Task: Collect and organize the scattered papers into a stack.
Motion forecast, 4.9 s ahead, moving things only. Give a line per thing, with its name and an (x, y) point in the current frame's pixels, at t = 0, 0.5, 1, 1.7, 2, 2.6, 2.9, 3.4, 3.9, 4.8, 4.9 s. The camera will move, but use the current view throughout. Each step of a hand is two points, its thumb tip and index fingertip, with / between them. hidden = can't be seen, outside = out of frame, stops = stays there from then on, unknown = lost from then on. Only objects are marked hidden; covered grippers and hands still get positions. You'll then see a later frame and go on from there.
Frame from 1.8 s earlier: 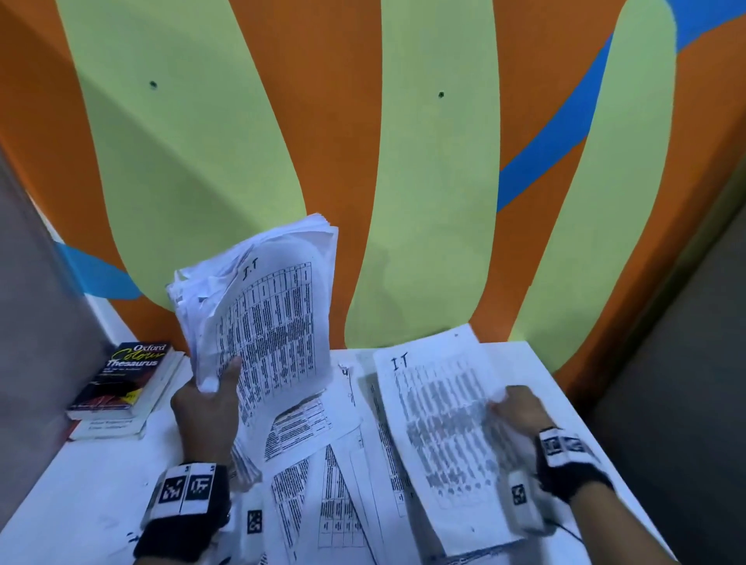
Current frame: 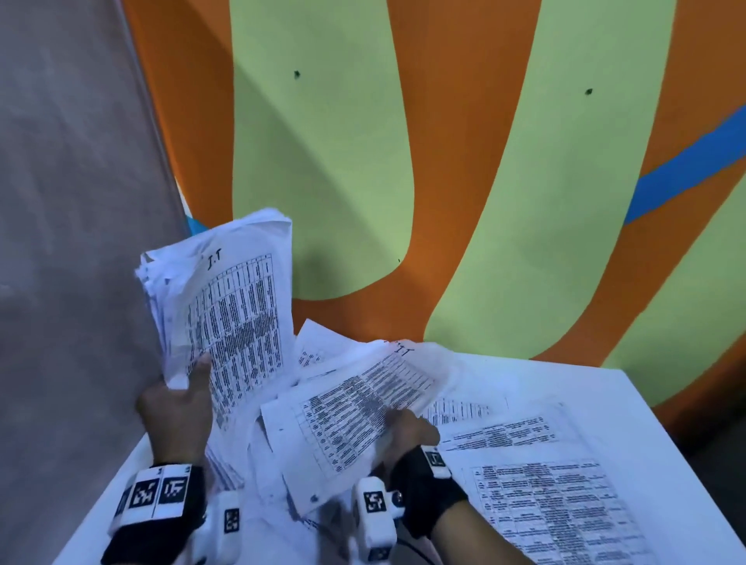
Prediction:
thick stack of printed papers: (227, 326) (291, 316) (387, 324) (390, 321) (388, 342) (369, 351) (373, 326) (412, 387) (434, 368) (440, 362) (441, 364)
printed sheets marked I.T: (356, 414) (535, 514) (558, 564) (518, 545) (514, 551) (498, 461) (451, 400) (430, 395) hidden hidden hidden
left hand: (209, 349)/(193, 375) (276, 336)/(268, 361) (362, 343)/(345, 371) (367, 344)/(347, 379) (359, 355)/(339, 393) (354, 341)/(343, 335) (391, 355)/(400, 360) (385, 364)/(395, 358) (404, 360)/(399, 336) (422, 355)/(393, 326) (421, 342)/(394, 340)
right hand: (393, 408)/(398, 413) (567, 553)/(560, 555) outside (569, 520)/(535, 455) (521, 502)/(479, 437) (529, 394)/(519, 398) (411, 379)/(399, 381) (398, 395)/(362, 360) (484, 380)/(473, 352) (498, 365)/(526, 328) (505, 357)/(526, 326)

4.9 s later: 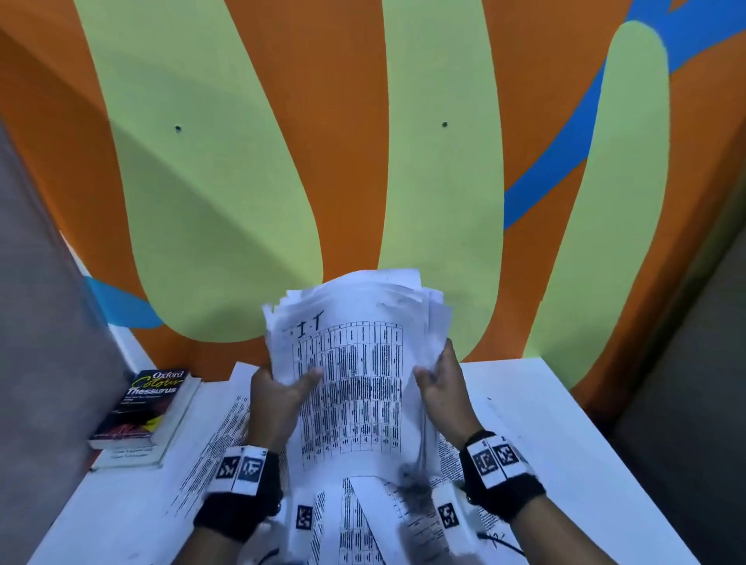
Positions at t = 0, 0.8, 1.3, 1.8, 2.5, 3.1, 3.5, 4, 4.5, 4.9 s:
thick stack of printed papers: (356, 384) (356, 386) (333, 371) (272, 362) (233, 361) (186, 372) (153, 384) (107, 410) (83, 423) (99, 420)
printed sheet marked 12: (441, 475) (441, 475) (441, 475) (419, 480) (338, 456) (308, 473) (200, 464) (105, 463) (131, 457) outside
left hand: (330, 367)/(307, 369) (330, 365)/(295, 363) (304, 371)/(269, 404) (238, 366)/(219, 404) (203, 371)/(191, 406) (158, 381)/(137, 408) (113, 398)/(112, 437) (71, 428)/(59, 481) (69, 439)/(50, 500) (63, 439)/(53, 486)
right hand: (414, 366)/(431, 334) (415, 359)/(419, 335) (450, 453)/(435, 410) (451, 451)/(429, 425) (409, 451)/(440, 451) (408, 470)/(446, 435) (428, 429)/(448, 437) (300, 450)/(304, 459) (273, 451)/(274, 456) (350, 416)/(373, 405)

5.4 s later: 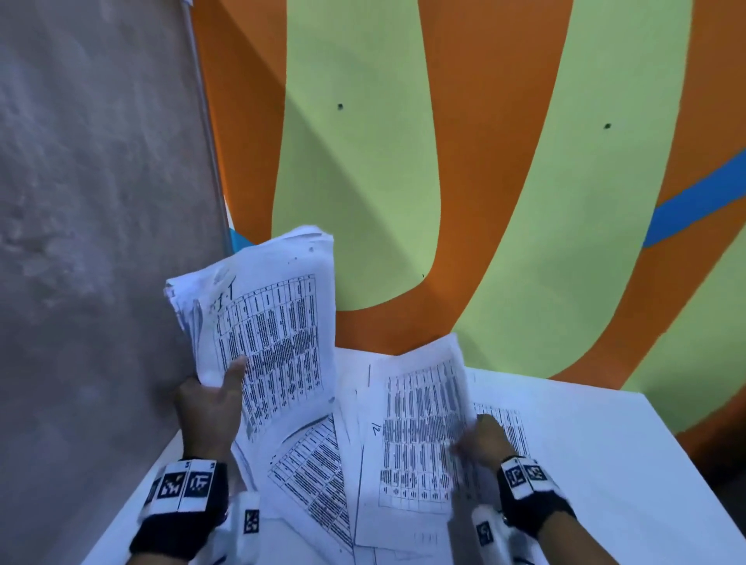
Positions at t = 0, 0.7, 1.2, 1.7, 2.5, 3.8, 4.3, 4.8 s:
thick stack of printed papers: (266, 350) (412, 390) (441, 404) (472, 418) (485, 364) (489, 394) (377, 301) (324, 308)
printed sheet marked 12: (420, 433) (493, 298) (495, 275) hidden hidden hidden hidden hidden
printed sheet marked H.R: (312, 478) (312, 478) (312, 478) (312, 478) (312, 478) (312, 478) (397, 500) (438, 453)
left hand: (244, 355)/(231, 389) (377, 359)/(376, 359) (417, 381)/(390, 340) (446, 397)/(412, 348) (438, 323)/(431, 303) (461, 387)/(442, 378) (346, 299)/(334, 323) (289, 309)/(273, 306)
right hand: (451, 442)/(465, 439) (486, 371)/(479, 355) (486, 394)/(501, 350) (522, 407)/(539, 362) (556, 348)/(571, 336) (533, 404)/(546, 381) (400, 469)/(424, 434) (457, 442)/(468, 454)

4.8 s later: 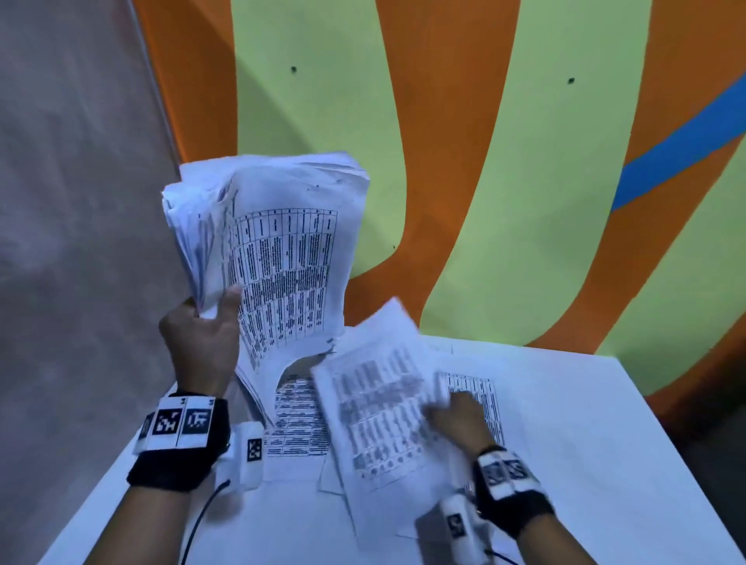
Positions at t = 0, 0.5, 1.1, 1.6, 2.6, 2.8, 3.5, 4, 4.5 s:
thick stack of printed papers: (277, 280) (304, 280) (261, 294) (227, 308) (198, 288) (182, 286) (301, 325) (366, 340) (423, 320)
printed sheet marked H.R: (472, 402) (443, 436) (418, 371) (383, 401) (316, 417) (308, 439) (401, 290) hidden hidden
left hand: (238, 281)/(225, 279) (270, 281)/(265, 293) (227, 298)/(223, 309) (193, 309)/(187, 321) (156, 289)/(153, 300) (142, 289)/(135, 300) (258, 306)/(265, 301) (328, 325)/(322, 311) (389, 305)/(342, 250)
right hand: (425, 408)/(436, 419) (484, 457)/(524, 439) (455, 404)/(464, 419) (436, 405)/(460, 395) (363, 370)/(361, 360) (357, 404)/(354, 369) (429, 345)/(443, 343) (454, 307)/(431, 319) (462, 329)/(487, 295)

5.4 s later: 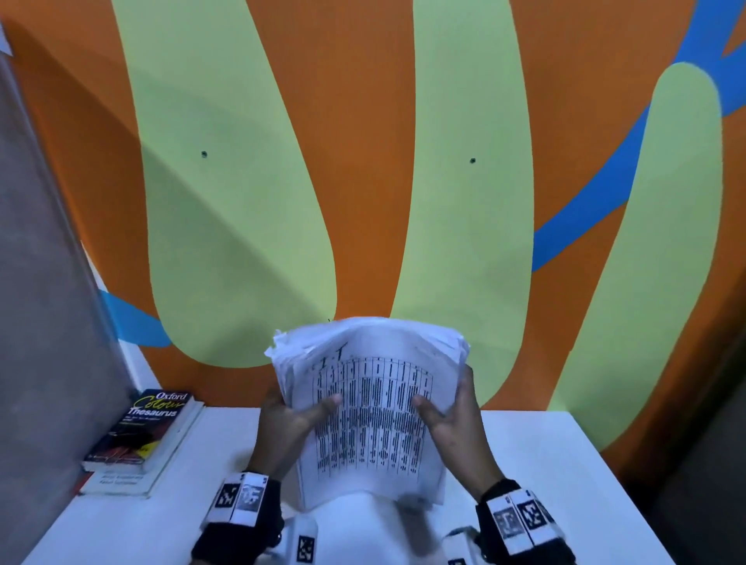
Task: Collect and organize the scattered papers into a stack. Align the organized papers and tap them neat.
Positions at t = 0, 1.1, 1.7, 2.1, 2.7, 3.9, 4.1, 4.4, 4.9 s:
thick stack of printed papers: (371, 414) (396, 403) (377, 373) (383, 412) (378, 425) (375, 447) (383, 420) (396, 393) (409, 405)
left hand: (342, 397)/(324, 382) (340, 394)/(327, 394) (292, 362)/(275, 354) (303, 410)/(277, 391) (296, 410)/(283, 390) (296, 420)/(287, 397) (302, 398)/(250, 357) (356, 345)/(355, 327) (373, 368)/(369, 348)
right hand: (417, 396)/(438, 360) (445, 327)/(438, 323) (472, 367)/(477, 352) (465, 428)/(480, 392) (461, 429)/(466, 406) (454, 442)/(451, 423) (460, 390)/(454, 376) (442, 324)/(446, 322) (416, 324)/(433, 316)

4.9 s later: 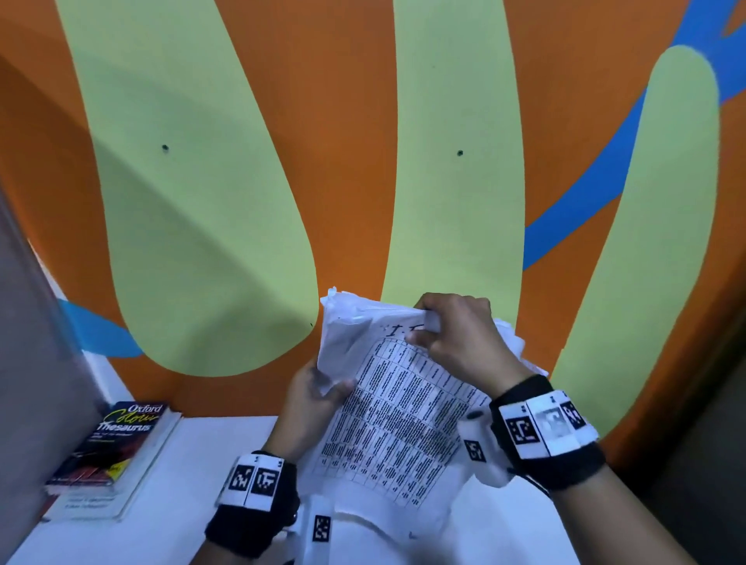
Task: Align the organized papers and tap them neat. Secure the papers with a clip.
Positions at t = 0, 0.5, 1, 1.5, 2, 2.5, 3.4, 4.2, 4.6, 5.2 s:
thick stack of printed papers: (396, 419) (379, 404) (370, 403) (365, 401) (318, 424) outside outside (256, 441) (336, 401) (341, 439)
black binder clip: hidden hidden hidden hidden hidden hidden hidden (318, 404) (380, 399) (394, 452)
left hand: (357, 379)/(353, 357) (319, 374)/(328, 364) (324, 387)/(310, 363) (313, 390)/(312, 394) (274, 415)/(271, 410) outside outside (208, 419)/(216, 422) (292, 397)/(272, 427) (296, 369)/(293, 376)
right hand: (402, 331)/(420, 324) (418, 374)/(445, 334) (420, 393)/(429, 370) (418, 399)/(421, 385) (370, 406)/(367, 386) (190, 452)/(194, 425) (67, 507)/(83, 472) (322, 391)/(315, 378) (378, 419)/(373, 386) (383, 473)/(386, 434)

